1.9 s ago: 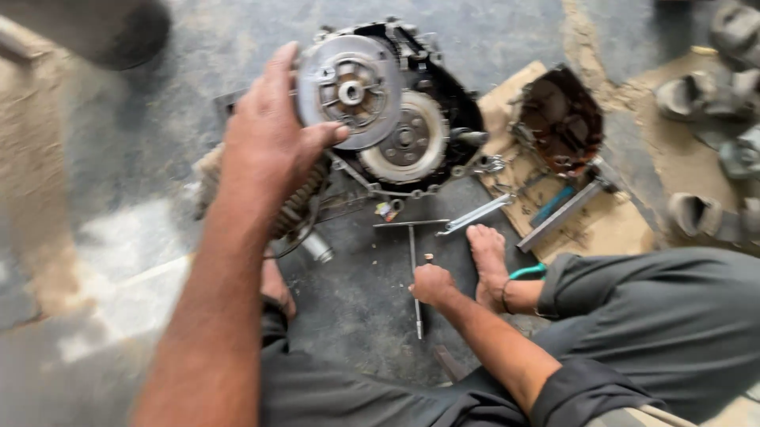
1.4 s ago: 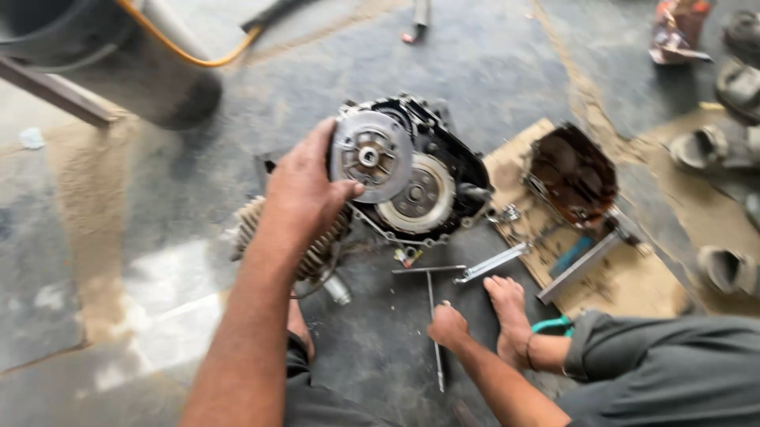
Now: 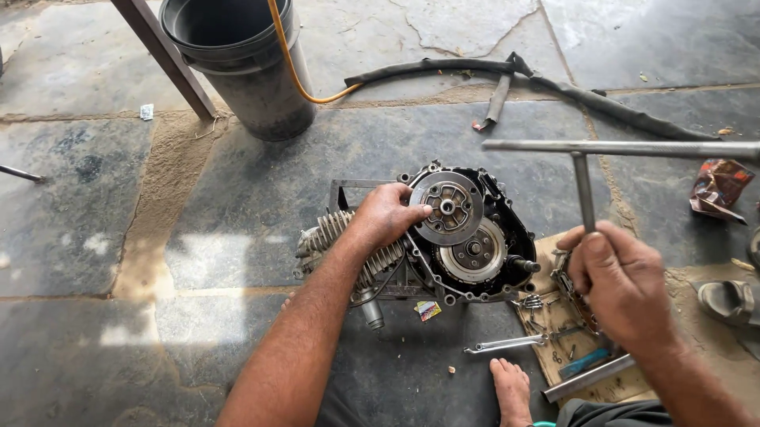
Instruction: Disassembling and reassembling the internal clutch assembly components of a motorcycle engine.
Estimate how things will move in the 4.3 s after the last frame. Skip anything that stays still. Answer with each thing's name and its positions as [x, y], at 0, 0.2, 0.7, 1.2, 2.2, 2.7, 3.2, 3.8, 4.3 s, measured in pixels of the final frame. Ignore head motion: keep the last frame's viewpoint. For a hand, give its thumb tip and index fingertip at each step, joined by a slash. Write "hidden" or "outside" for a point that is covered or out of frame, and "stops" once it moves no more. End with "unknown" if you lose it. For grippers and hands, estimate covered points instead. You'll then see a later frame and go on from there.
steel T-handle socket wrench: [588, 213] [534, 209] [516, 208] [503, 210] [494, 237] [514, 240] [530, 259] [528, 243] [516, 227]
right hand: [590, 238]/[563, 250] [545, 235]/[530, 243] [534, 230]/[523, 235] [518, 236]/[507, 237] [518, 264]/[513, 263] [539, 273]/[530, 269] [559, 288]/[555, 286] [552, 271]/[549, 273] [541, 255]/[535, 257]

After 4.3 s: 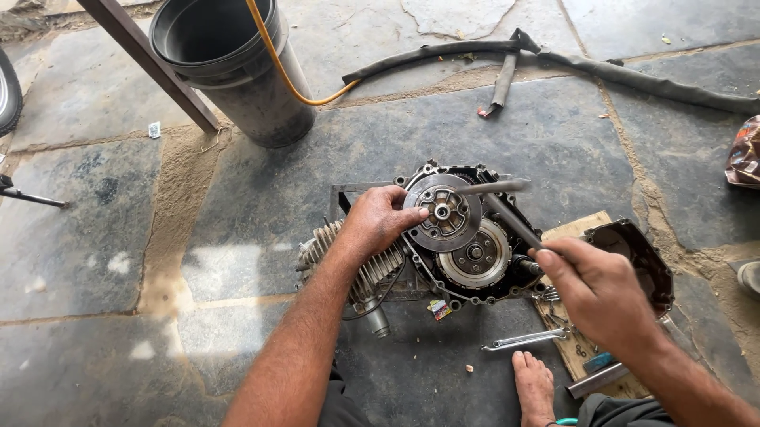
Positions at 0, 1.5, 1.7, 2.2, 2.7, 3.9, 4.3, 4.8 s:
steel T-handle socket wrench: [517, 225] [579, 218] [559, 226] [581, 210] [578, 206] [573, 219] [561, 230] [537, 235]
right hand: [544, 257]/[538, 258] [595, 253]/[567, 254] [588, 251]/[564, 253] [592, 249]/[568, 244] [595, 253]/[572, 249] [595, 270]/[584, 245] [579, 272]/[573, 245] [567, 274]/[563, 244]

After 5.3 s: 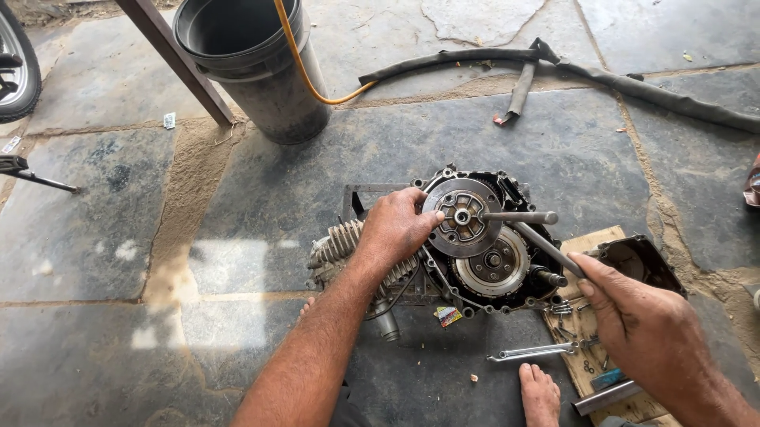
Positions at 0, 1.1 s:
steel T-handle socket wrench: [549, 248] [526, 269]
right hand: [582, 288]/[582, 257] [565, 310]/[558, 277]

